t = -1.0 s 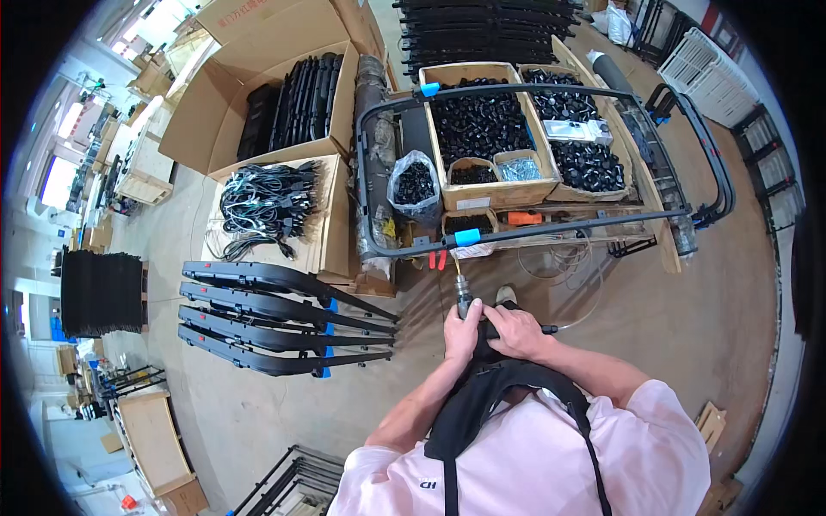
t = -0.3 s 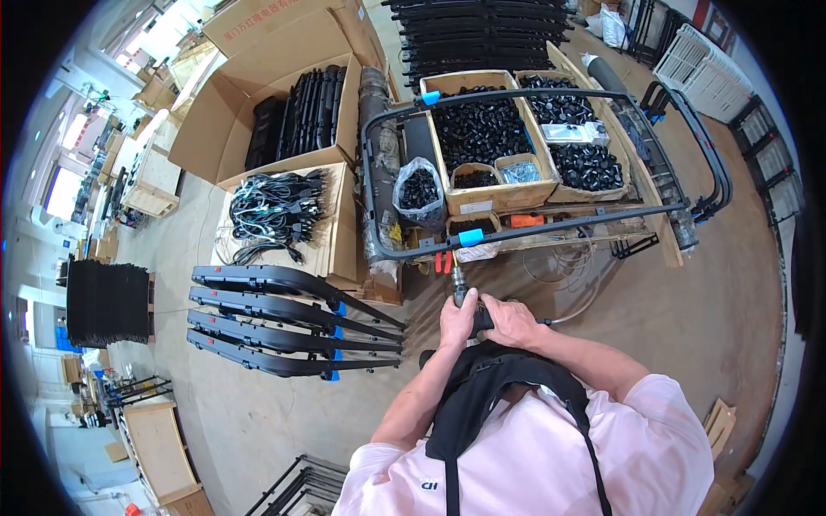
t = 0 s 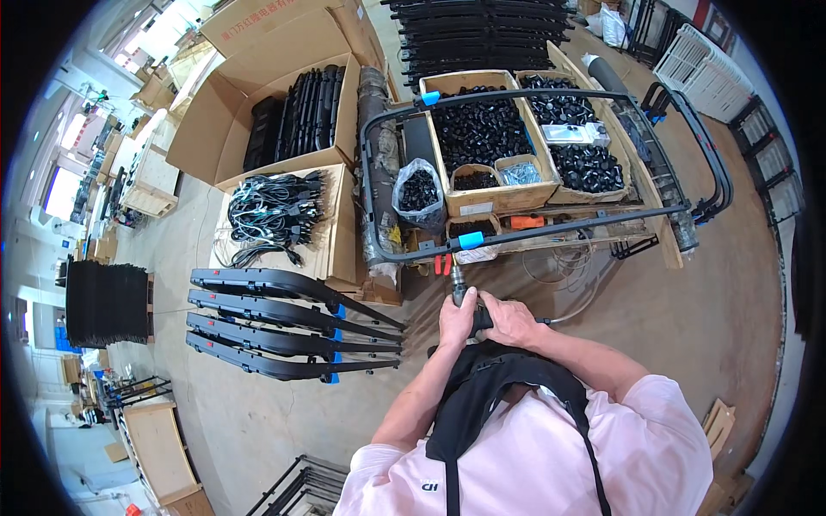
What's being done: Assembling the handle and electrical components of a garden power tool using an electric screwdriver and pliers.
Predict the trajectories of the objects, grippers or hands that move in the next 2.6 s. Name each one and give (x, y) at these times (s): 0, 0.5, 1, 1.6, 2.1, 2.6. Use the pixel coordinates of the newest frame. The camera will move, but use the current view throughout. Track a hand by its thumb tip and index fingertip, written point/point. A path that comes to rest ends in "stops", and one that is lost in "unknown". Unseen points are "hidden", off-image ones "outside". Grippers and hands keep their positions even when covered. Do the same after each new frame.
black and silver power screwdriver: (466, 306) (465, 301) (464, 305) (478, 309) (483, 305) (484, 300)
left hand: (472, 288)/(467, 300) (471, 286)/(461, 296) (472, 291)/(466, 300) (485, 296)/(480, 307) (489, 293)/(484, 304) (490, 287)/(483, 299)
right hand: (486, 333)/(485, 293) (489, 330)/(483, 301) (486, 335)/(482, 311) (498, 339)/(495, 310) (504, 336)/(502, 303) (505, 330)/(504, 293)

